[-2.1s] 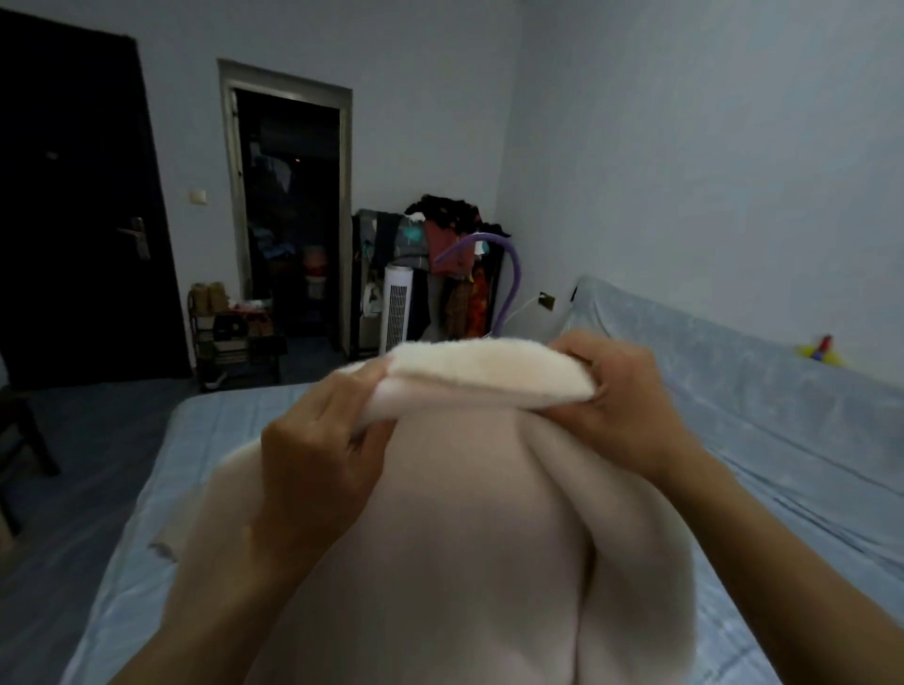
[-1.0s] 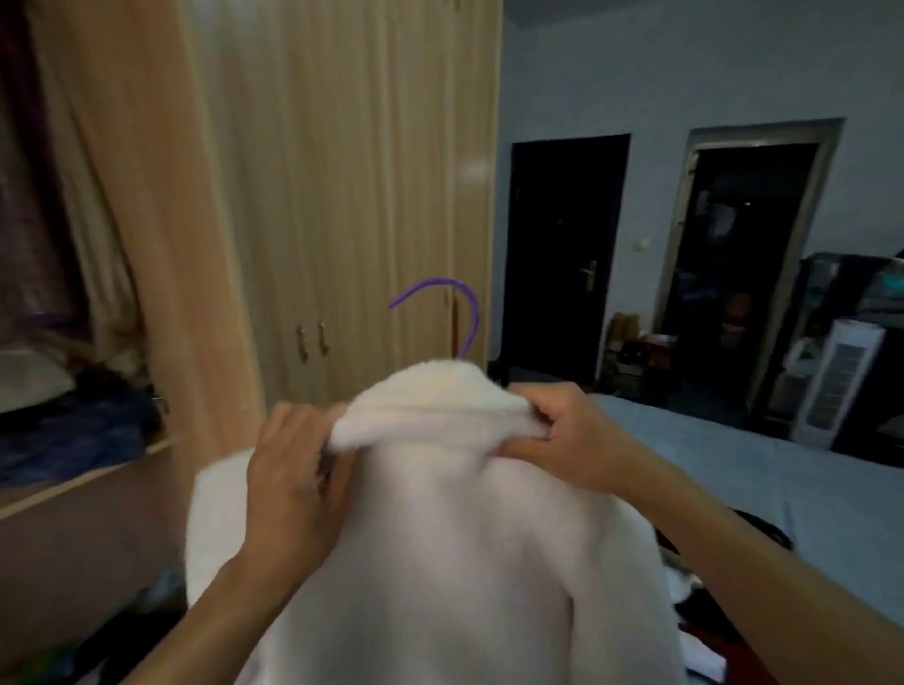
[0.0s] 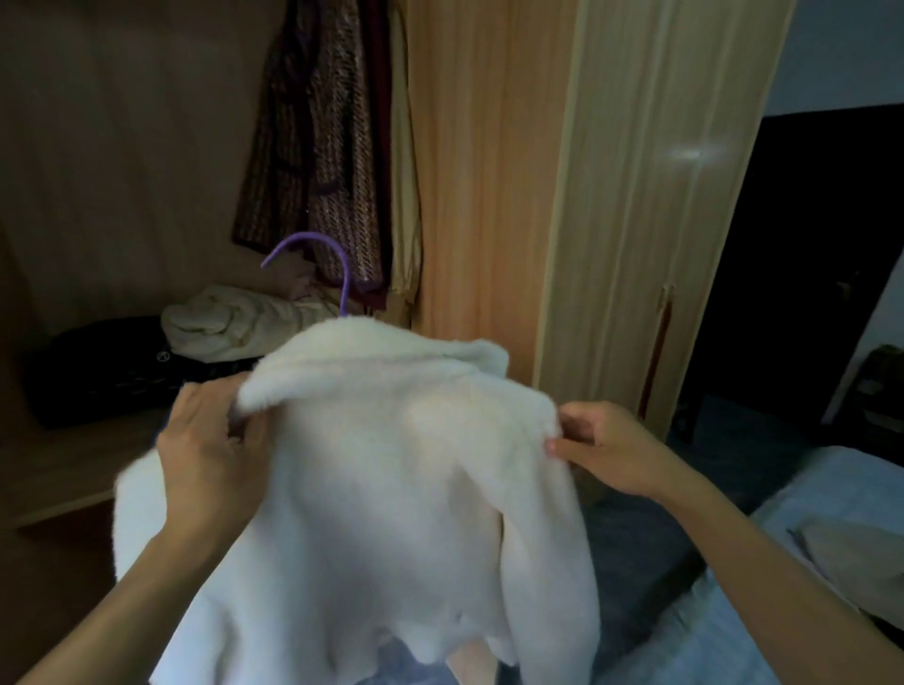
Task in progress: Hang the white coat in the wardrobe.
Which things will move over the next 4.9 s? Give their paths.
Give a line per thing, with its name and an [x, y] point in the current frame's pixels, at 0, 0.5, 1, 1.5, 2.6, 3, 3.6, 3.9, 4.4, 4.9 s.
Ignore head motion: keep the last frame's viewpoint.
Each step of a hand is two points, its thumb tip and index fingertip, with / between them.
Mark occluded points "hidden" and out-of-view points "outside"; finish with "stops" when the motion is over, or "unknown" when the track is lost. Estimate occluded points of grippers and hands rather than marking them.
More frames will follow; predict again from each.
white coat on purple hanger: [374, 516] [396, 498] [354, 469] [244, 419] [216, 190] [173, 130] [219, 76] [259, 59] [294, 73] [276, 113]
left hand: [260, 407]/[252, 381] [270, 396]/[275, 373] [252, 376]/[255, 355] [155, 301]/[157, 271] [154, 106]/[151, 94] [116, 30]/[112, 20] outside outside outside [272, 73]/[246, 37]
right hand: [544, 446]/[538, 440] [565, 356]/[556, 357] [441, 363]/[447, 333] [368, 278]/[366, 251] [280, 112]/[277, 89] [228, 42]/[222, 15] outside outside outside [291, 88]/[291, 30]

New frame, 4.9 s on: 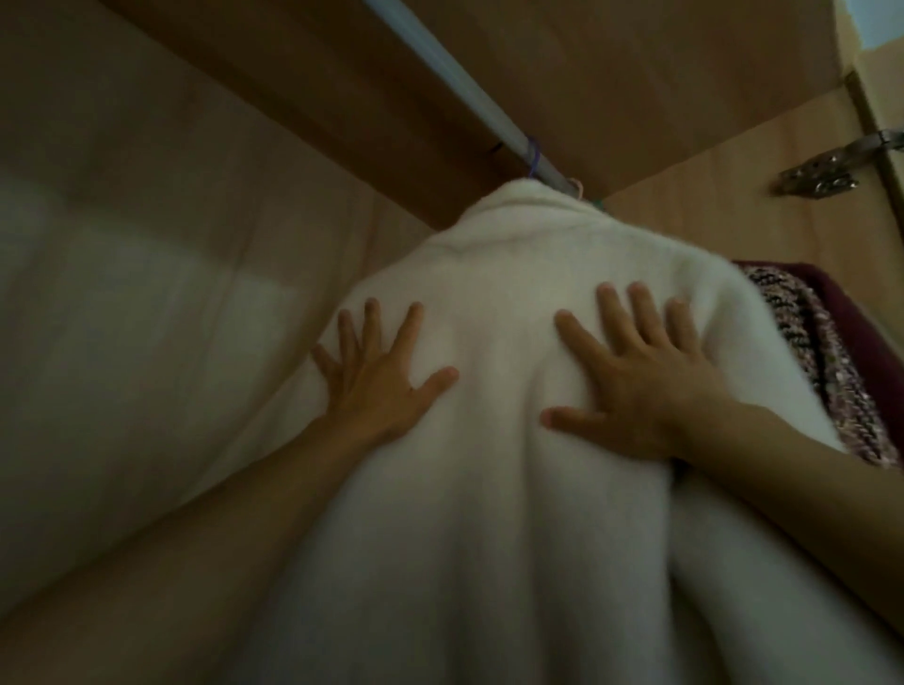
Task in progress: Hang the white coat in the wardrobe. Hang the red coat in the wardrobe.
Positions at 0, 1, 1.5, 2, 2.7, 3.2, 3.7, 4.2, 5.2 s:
white coat on purple hanger: [508, 466] [550, 541] [550, 541] [550, 541] [550, 541] hidden hidden hidden hidden
left hand: [451, 368]/[414, 304] [476, 606]/[440, 526] [444, 640]/[400, 555] outside unknown
right hand: [542, 406]/[564, 299] outside/[657, 540] outside/[666, 591] unknown

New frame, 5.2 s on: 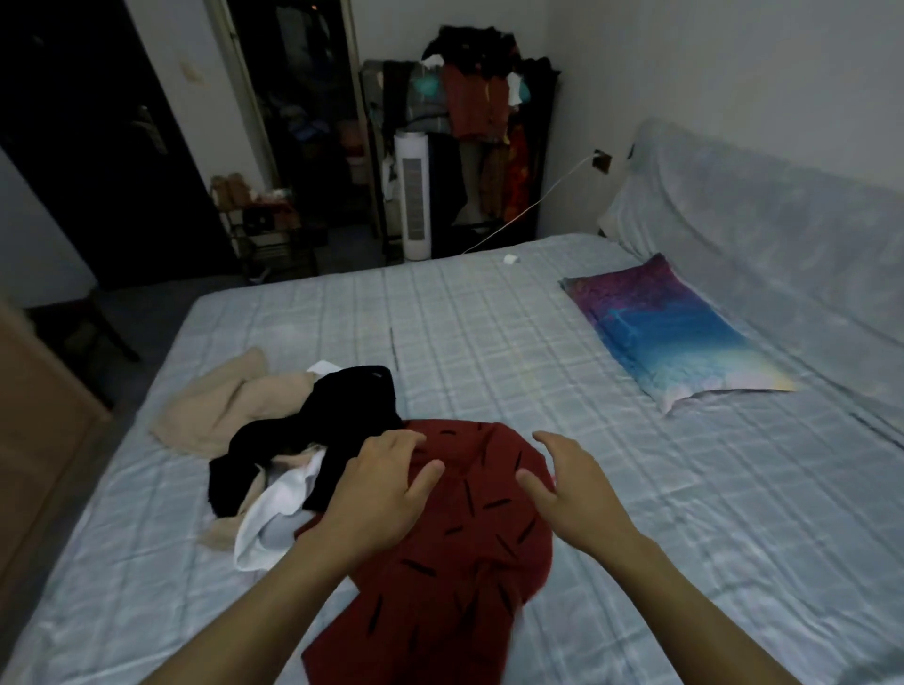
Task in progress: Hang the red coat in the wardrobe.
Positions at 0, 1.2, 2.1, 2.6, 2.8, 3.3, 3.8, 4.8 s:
red patterned coat on red hanger: [445, 551] [445, 551] [481, 465] [503, 357] [506, 319] [472, 527] outside hidden
left hand: [440, 462]/[426, 439] [498, 423]/[498, 415] [485, 392]/[483, 397] [469, 278]/[464, 281] [462, 237]/[454, 240] [353, 215]/[357, 229] outside unknown
right hand: [518, 471]/[531, 432] [524, 477]/[543, 482] [523, 420]/[525, 426] [537, 297]/[536, 294] [553, 248]/[553, 243] [538, 201]/[556, 174] [348, 469]/[331, 420] unknown

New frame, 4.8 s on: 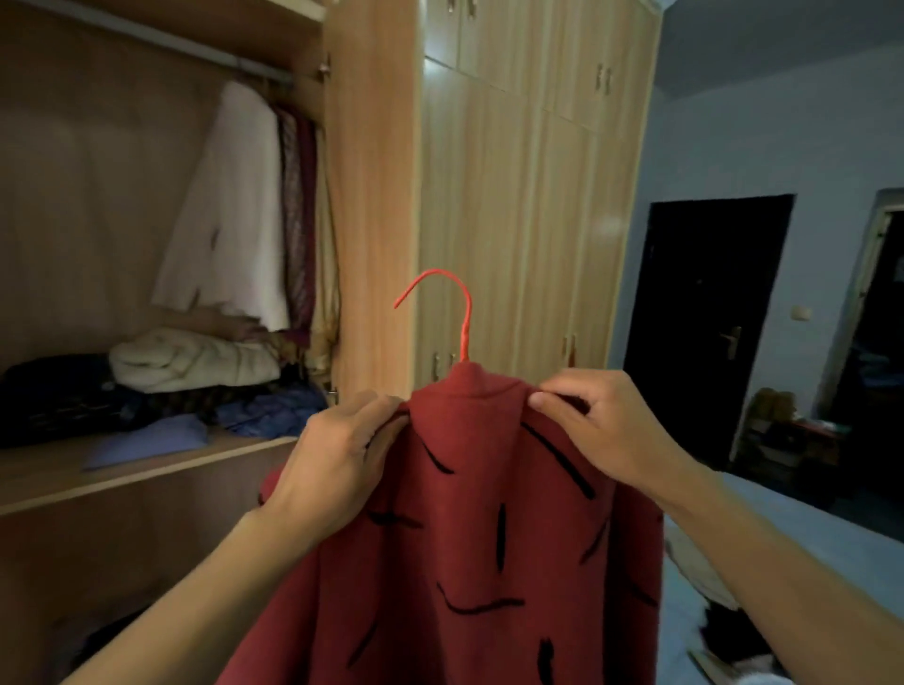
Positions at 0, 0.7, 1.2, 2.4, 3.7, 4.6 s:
red patterned coat on red hanger: [466, 558] [244, 439] [233, 323] [143, 210] [145, 132] [168, 185]
left hand: [403, 413]/[406, 414] [150, 354]/[165, 343] [145, 261]/[153, 256] [102, 166]/[104, 163] [163, 84]/[170, 81] [202, 150]/[191, 127]
right hand: [531, 393]/[535, 412] [312, 339]/[320, 339] [284, 264]/[290, 264] [203, 176]/[201, 174] [228, 90]/[227, 90] [214, 171]/[208, 128]

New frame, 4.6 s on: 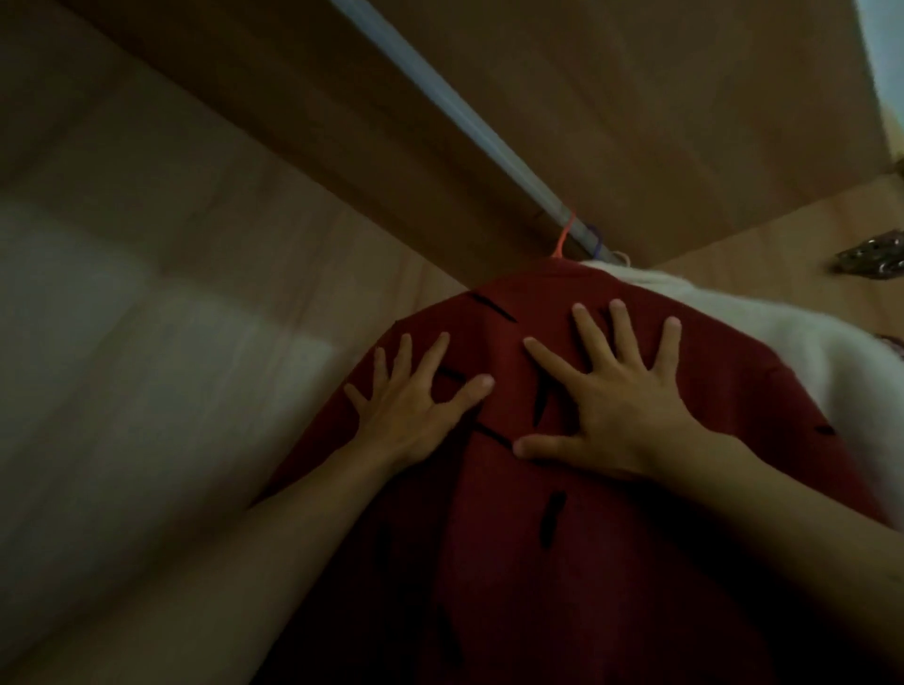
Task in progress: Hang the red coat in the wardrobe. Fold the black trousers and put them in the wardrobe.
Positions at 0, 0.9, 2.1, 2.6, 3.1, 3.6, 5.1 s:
left hand: [487, 380]/[445, 331] [507, 593]/[454, 513] outside unknown
right hand: [518, 443]/[532, 327] outside/[641, 522] outside unknown

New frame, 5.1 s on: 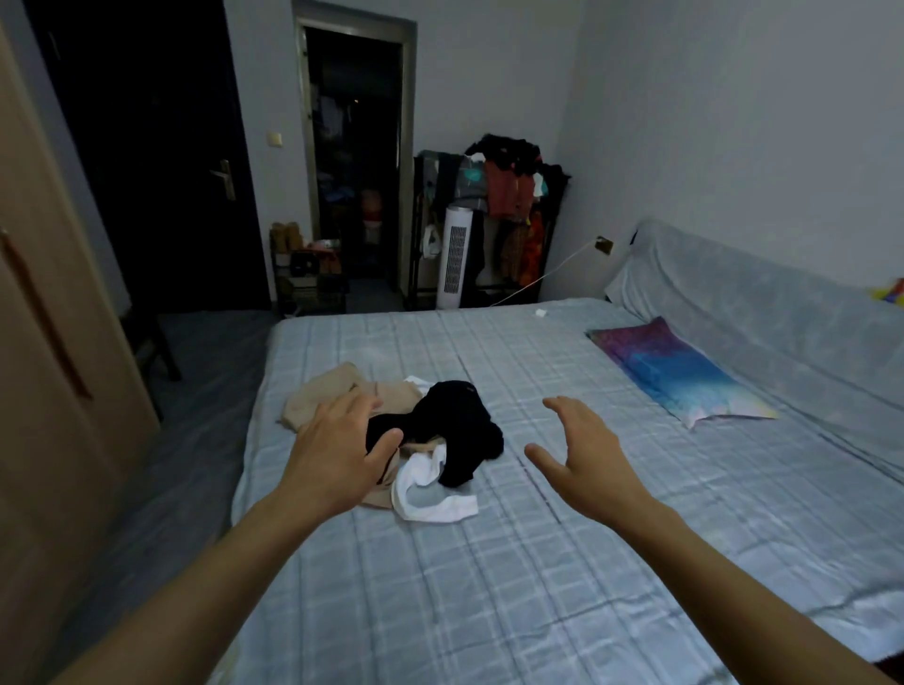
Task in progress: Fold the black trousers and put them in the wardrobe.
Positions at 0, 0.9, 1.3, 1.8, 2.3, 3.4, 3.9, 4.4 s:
black trousers: [449, 424] [449, 424] [449, 424] [449, 424] [455, 440] [492, 330] [516, 346] [531, 334]
left hand: [398, 428]/[378, 401] [478, 369]/[453, 368] [471, 367]/[456, 368] [463, 386]/[456, 379] [456, 395]/[453, 389] [476, 295]/[474, 289] [495, 316]/[496, 298] [510, 285]/[493, 275]
right hand: [526, 443]/[545, 397] [537, 377]/[539, 359] [511, 373]/[512, 361] [486, 403]/[489, 394] [474, 421]/[480, 416] [510, 310]/[516, 294] [527, 282]/[524, 277] [549, 240]/[542, 237]

